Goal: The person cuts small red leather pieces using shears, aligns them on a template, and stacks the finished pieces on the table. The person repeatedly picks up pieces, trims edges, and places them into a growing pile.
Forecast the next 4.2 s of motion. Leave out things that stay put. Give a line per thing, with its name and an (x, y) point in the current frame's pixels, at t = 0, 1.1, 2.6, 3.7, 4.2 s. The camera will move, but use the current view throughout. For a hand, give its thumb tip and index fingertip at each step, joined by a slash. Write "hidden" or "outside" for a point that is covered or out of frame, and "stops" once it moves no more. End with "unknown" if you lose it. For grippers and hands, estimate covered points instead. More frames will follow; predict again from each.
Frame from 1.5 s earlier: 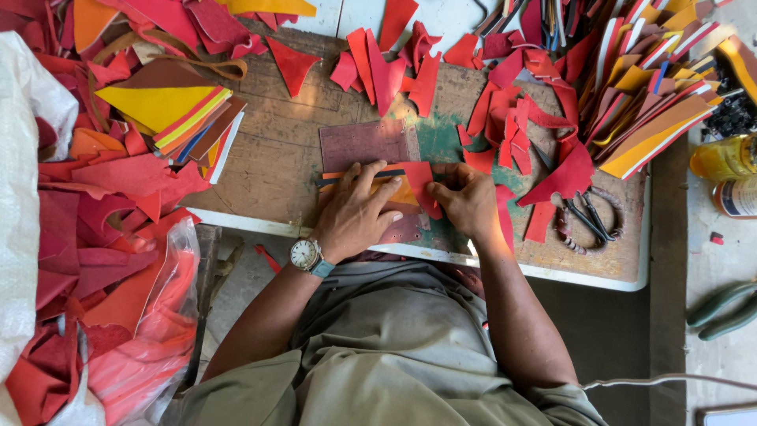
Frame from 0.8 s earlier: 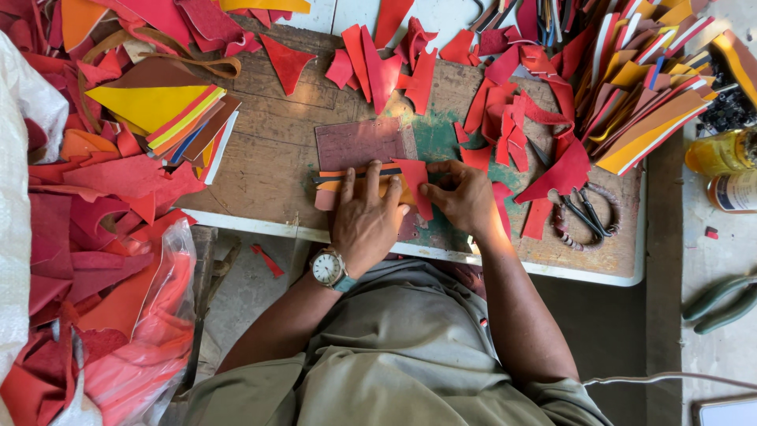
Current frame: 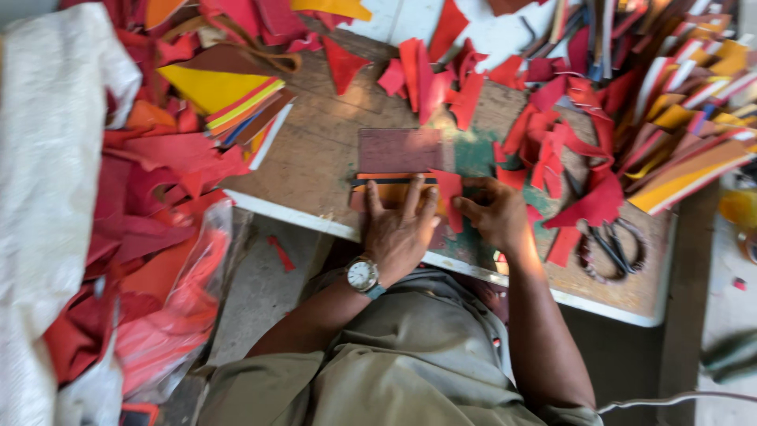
left hand: (437, 221)/(433, 188) (435, 220)/(430, 201) (436, 221)/(429, 202) (437, 229)/(428, 205) (428, 221)/(428, 195)

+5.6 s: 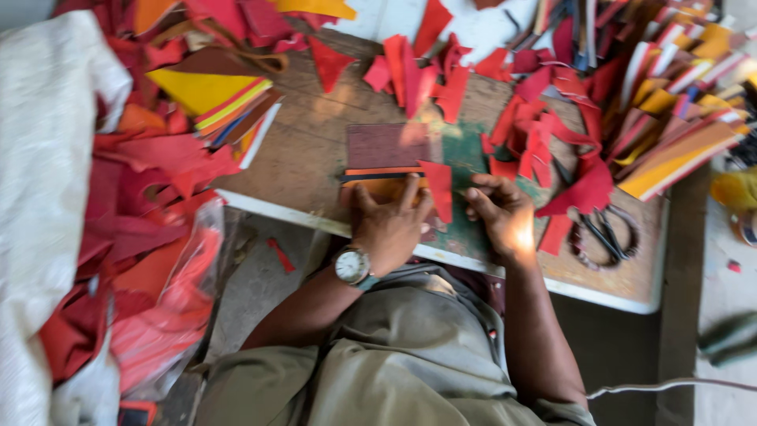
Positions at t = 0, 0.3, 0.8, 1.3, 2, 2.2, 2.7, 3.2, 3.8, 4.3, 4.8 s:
small red leather wedge: (439, 187) (441, 188) (438, 188) (437, 179) (446, 189) (452, 189) (471, 90) (495, 76) (546, 85) (548, 94) (541, 122)
brown and orange leather panel with black stripe: (384, 187) (406, 184) (408, 177) (397, 167) (464, 197) stops
shears with wrapped handles: (590, 219) (590, 219) (590, 219) (590, 219) (603, 208) (606, 207) (641, 216) (641, 200) (517, 199) (505, 197) (509, 193)
jagged crimson leather scrap: (584, 192) (584, 192) (584, 192) (584, 192) (584, 192) (584, 192) (631, 186) (659, 192) (606, 194) stops
left hand: (429, 223)/(426, 189) (429, 220)/(426, 194) (435, 215)/(426, 203) (437, 215)/(431, 198) (441, 175)/(470, 169) (448, 175)/(453, 169) (465, 100)/(464, 48) (485, 101)/(502, 73) (538, 121)/(568, 67) (537, 128)/(568, 79) (533, 152)/(557, 106)
right hand: (472, 192)/(475, 181) (475, 193)/(478, 182) (450, 216)/(457, 216) (436, 192)/(448, 193) (607, 237)/(629, 218) (620, 232)/(623, 211) (624, 265)/(610, 231) (574, 208)/(578, 219) (480, 204)/(490, 206) (476, 203)/(480, 217) (480, 199)/(487, 203)

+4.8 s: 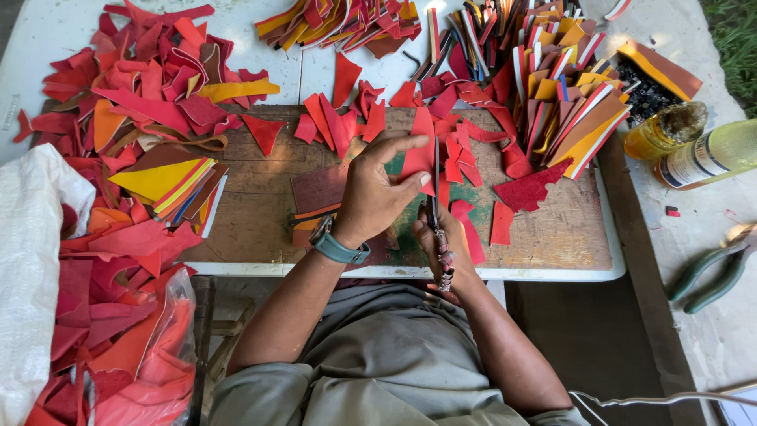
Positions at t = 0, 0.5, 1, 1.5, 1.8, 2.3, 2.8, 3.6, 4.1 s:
small red leather wedge: (420, 150) (425, 173) (426, 181) (405, 180) (404, 217) (386, 201) (382, 209) (382, 218) (381, 216)
shears with wrapped handles: (435, 213) (436, 220) (438, 224) (486, 208) (512, 210) (494, 213) stops
left hand: (425, 174)/(425, 135) (423, 178)/(428, 145) (427, 187)/(432, 156) (404, 182)/(402, 155) (398, 205)/(410, 200) (372, 241)/(369, 225) (378, 248)/(371, 219) (381, 249)/(377, 225) (381, 250)/(379, 228)
right hand: (416, 226)/(424, 227) (417, 229)/(418, 230) (416, 222)/(418, 230) (491, 207)/(483, 209) (511, 231)/(530, 217) (391, 226)/(395, 212) (391, 225)/(398, 201) (390, 230)/(397, 215) (395, 237)/(400, 217)

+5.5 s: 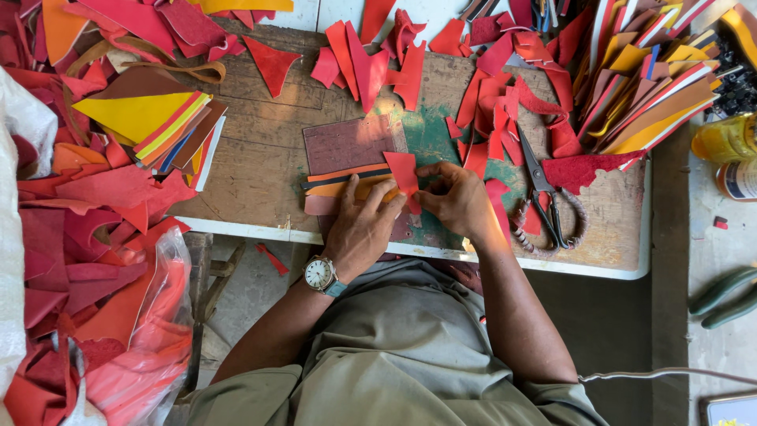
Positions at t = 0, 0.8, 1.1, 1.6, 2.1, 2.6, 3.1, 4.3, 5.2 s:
small red leather wedge: (403, 175) (403, 178) (404, 174) (400, 172) (409, 186) (408, 185) (416, 171) (522, 151) (396, 171)
brown and orange leather panel with black stripe: (347, 189) (347, 190) (351, 193) (346, 194) (348, 193) (346, 194) (325, 181) (322, 185) (376, 192)
shears with wrapped handles: (542, 189) (542, 189) (542, 189) (542, 189) (542, 189) (542, 189) (555, 183) (518, 198) (563, 210)
left hand: (393, 213)/(402, 193) (389, 218)/(401, 194) (388, 218)/(401, 194) (396, 224)/(402, 200) (400, 223)/(403, 202) (400, 221)/(403, 198) (413, 166)/(400, 145) (542, 150)/(548, 92) (368, 176)/(362, 152)
right hand: (418, 195)/(424, 176) (419, 201)/(420, 170) (414, 209)/(408, 175) (408, 203)/(406, 178) (391, 161)/(391, 154) (450, 138)/(441, 131) (556, 215)/(579, 192) (489, 211)/(491, 222) (396, 203)/(409, 164)

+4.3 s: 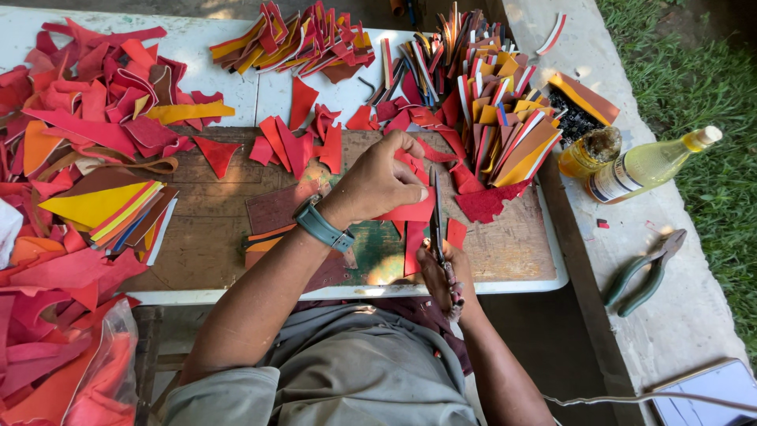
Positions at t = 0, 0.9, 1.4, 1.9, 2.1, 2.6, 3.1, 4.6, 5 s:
small red leather wedge: (412, 196) (337, 235) (353, 204) (337, 195) (335, 187) (233, 60) (283, 57) hidden hidden
brown and orange leather panel with black stripe: (267, 244) (311, 244) (328, 227) (332, 211) (321, 207) (220, 74) (267, 71) hidden hidden
shears with wrapped handles: (438, 240) (466, 244) stops
brown and yellow leather panel with red and white stripe: hidden hidden hidden hidden hidden hidden hidden (540, 159) (307, 248)
left hand: (423, 192)/(417, 156) (315, 245)/(308, 226) (328, 220)/(329, 210) (343, 212)/(338, 205) (344, 202)/(334, 173) (232, 74)/(237, 55) (281, 70)/(281, 54) (253, 183)/(233, 157) (250, 231)/(261, 217)
right hand: (420, 256)/(425, 266) (340, 261)/(346, 228) (373, 220)/(366, 201) (371, 230)/(347, 205) (366, 216)/(353, 195) (389, 238)/(387, 215) (407, 262)/(404, 246) (545, 168)/(560, 174) (324, 242)/(326, 225)

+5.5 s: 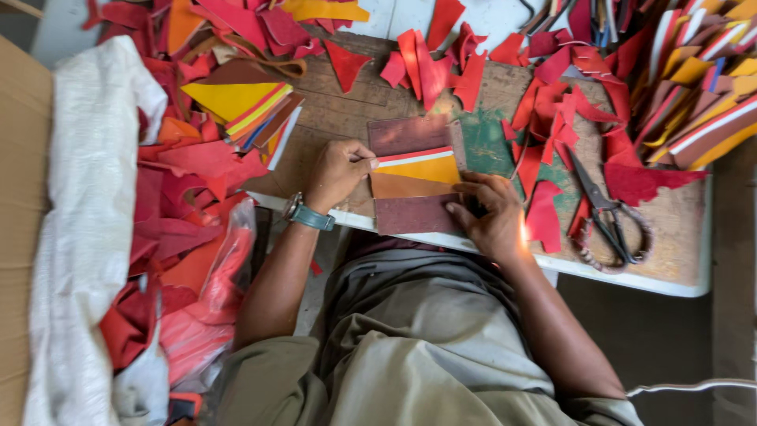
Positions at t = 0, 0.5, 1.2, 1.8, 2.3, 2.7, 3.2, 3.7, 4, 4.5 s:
brown and yellow leather panel with red and white stripe: (415, 173) (419, 176) (424, 181) (425, 180) (427, 181) (430, 180) (435, 184) (437, 191) (437, 191) (407, 187)
narrow red leather strip: (595, 112) (595, 112) (595, 112) (595, 112) (591, 110) (588, 112) (528, 163) (493, 160) hidden hidden
left hand: (373, 164)/(371, 163) (380, 165)/(372, 150) (404, 168)/(400, 148) (442, 191)/(442, 169) (444, 191)/(443, 168) (444, 190)/(445, 168) (453, 188)/(450, 162) (475, 143)/(473, 141) (469, 127)/(466, 110) (369, 164)/(364, 152)
right hand: (449, 207)/(457, 185) (459, 206)/(456, 190) (520, 245)/(523, 234) (506, 181)/(523, 143) (585, 139)/(605, 109) (575, 131)/(587, 136) (529, 171)/(533, 153) (513, 182)/(511, 182) (563, 98)/(566, 91) (566, 48)/(560, 27)

